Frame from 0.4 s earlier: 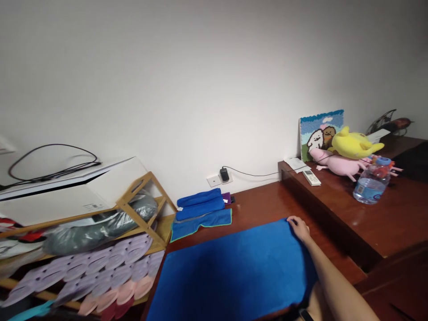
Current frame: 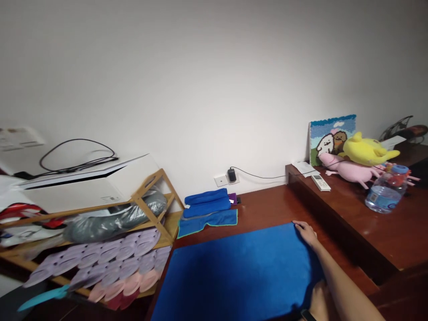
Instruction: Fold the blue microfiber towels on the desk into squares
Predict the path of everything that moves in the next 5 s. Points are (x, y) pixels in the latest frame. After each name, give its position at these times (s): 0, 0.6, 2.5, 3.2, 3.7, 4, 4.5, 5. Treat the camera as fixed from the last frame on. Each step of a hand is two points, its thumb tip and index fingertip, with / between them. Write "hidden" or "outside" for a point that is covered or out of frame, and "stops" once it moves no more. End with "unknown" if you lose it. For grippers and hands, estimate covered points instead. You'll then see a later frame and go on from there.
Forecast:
blue towel with white tag: (239, 274) (210, 300) (160, 320) outside outside outside outside (237, 293)

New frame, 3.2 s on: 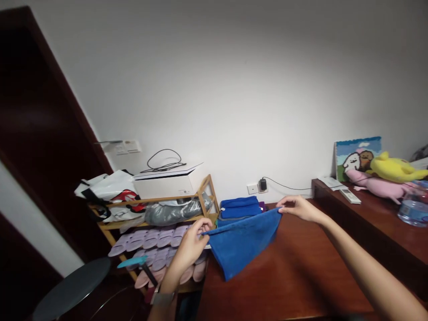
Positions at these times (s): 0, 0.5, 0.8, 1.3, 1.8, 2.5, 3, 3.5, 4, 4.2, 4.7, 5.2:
blue towel with white tag: (242, 241) (290, 261) (293, 243) (309, 258) (283, 276) (278, 277) (266, 271) (258, 206) (266, 219) (272, 227) (272, 222) (274, 228)
left hand: (206, 235)/(212, 228) (245, 233)/(245, 232) (256, 235)/(254, 238) (266, 244)/(267, 244) (246, 290)/(249, 292) (241, 293)/(242, 300) (226, 276)/(229, 278) (224, 191)/(224, 189) (228, 187)/(223, 187) (230, 194)/(226, 193) (235, 195)/(231, 194) (227, 203)/(223, 201)
right hand: (279, 209)/(277, 208) (318, 216)/(315, 214) (338, 216)/(335, 215) (304, 197)/(304, 196) (274, 256)/(270, 254) (267, 240)/(263, 238) (253, 225)/(252, 227) (290, 185)/(289, 187) (304, 183)/(304, 185) (308, 188)/(307, 190) (314, 193)/(314, 194) (325, 200)/(327, 204)

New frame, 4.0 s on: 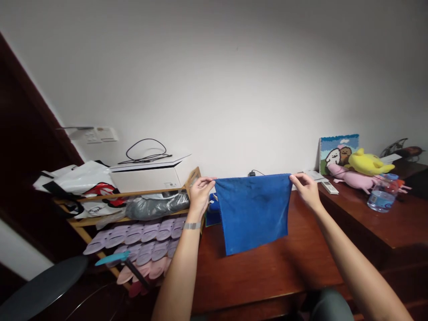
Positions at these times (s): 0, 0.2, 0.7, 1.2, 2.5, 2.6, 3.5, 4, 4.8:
blue towel with white tag: (253, 212) (259, 220) (260, 214) (262, 220) (264, 262) (264, 259) (256, 263) (255, 260) (260, 259)
left hand: (216, 181)/(211, 181) (219, 189)/(214, 188) (223, 190)/(220, 189) (216, 197)/(211, 195) (259, 241)/(259, 230) (264, 233)/(264, 224) (236, 234)/(233, 225) (250, 249)/(248, 238) (251, 240)/(249, 230)
right hand: (291, 177)/(290, 179) (293, 182)/(293, 184) (298, 186)/(298, 188) (309, 193)/(310, 196) (267, 234)/(268, 225) (266, 228)/(267, 220) (268, 240)/(272, 231) (272, 261)/(272, 244) (273, 238)/(275, 229)

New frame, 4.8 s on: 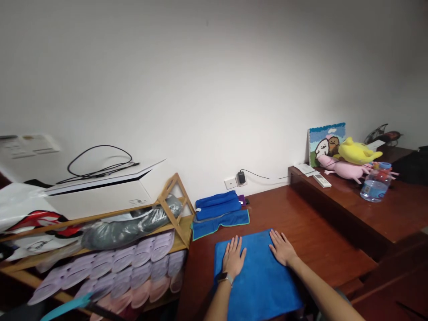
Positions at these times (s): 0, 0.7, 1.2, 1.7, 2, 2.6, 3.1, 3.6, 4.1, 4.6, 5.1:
left hand: (246, 249)/(242, 237) (248, 247)/(245, 236) (232, 257)/(229, 242) (266, 263)/(262, 249) (232, 275)/(227, 260) (233, 275)/(229, 260) (272, 268)/(268, 252) (226, 288)/(221, 272) (262, 282)/(259, 263) (234, 293)/(229, 275) (226, 300)/(220, 280)
right hand: (269, 244)/(270, 232) (269, 241)/(269, 229) (270, 247)/(271, 234) (274, 256)/(273, 242) (274, 256)/(274, 242) (277, 264)/(277, 249) (278, 264)/(278, 248) (280, 269)/(280, 253) (282, 282)/(282, 262) (283, 282)/(282, 262) (274, 254)/(274, 241)

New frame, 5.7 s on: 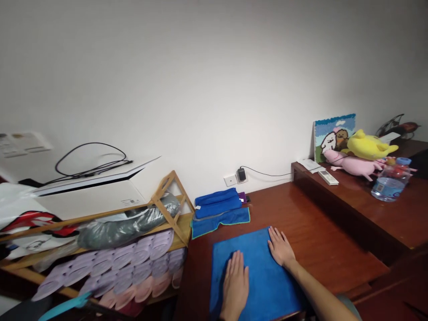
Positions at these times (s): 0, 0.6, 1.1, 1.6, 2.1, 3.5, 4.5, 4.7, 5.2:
blue towel with white tag: (254, 275) (254, 275) (254, 275) (254, 275) (254, 275) (290, 242) (283, 201) (280, 206) (280, 206)
left hand: (240, 276)/(238, 259) (229, 253)/(224, 243) (220, 257)/(217, 246) (237, 271)/(237, 253) (215, 295)/(213, 276) (201, 280)/(202, 267) stops
right hand: (269, 241)/(269, 229) (270, 241)/(270, 229) (269, 248)/(271, 235) (268, 269)/(271, 252) (269, 270)/(271, 252) (279, 249)/(277, 235) (276, 208)/(274, 202) (243, 222)/(241, 219) (221, 238)/(220, 238)

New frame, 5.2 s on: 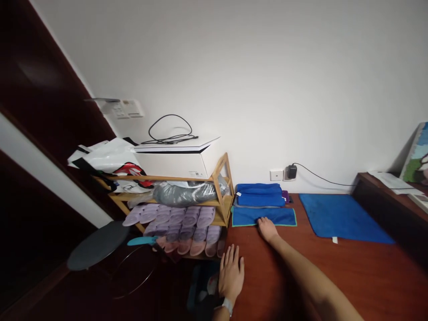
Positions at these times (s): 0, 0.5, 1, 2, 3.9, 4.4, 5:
blue towel with green trim: (263, 216) (260, 234) (294, 258) (379, 308) (322, 311) outside outside
left hand: (240, 260)/(238, 246) (239, 258)/(238, 246) (250, 257)/(235, 238) (224, 250)/(223, 242) (241, 240)/(238, 238) (216, 266)/(210, 251) (217, 239)/(211, 229)
right hand: (261, 227)/(258, 226) (262, 214)/(259, 213) (292, 191)/(283, 188) outside outside outside outside

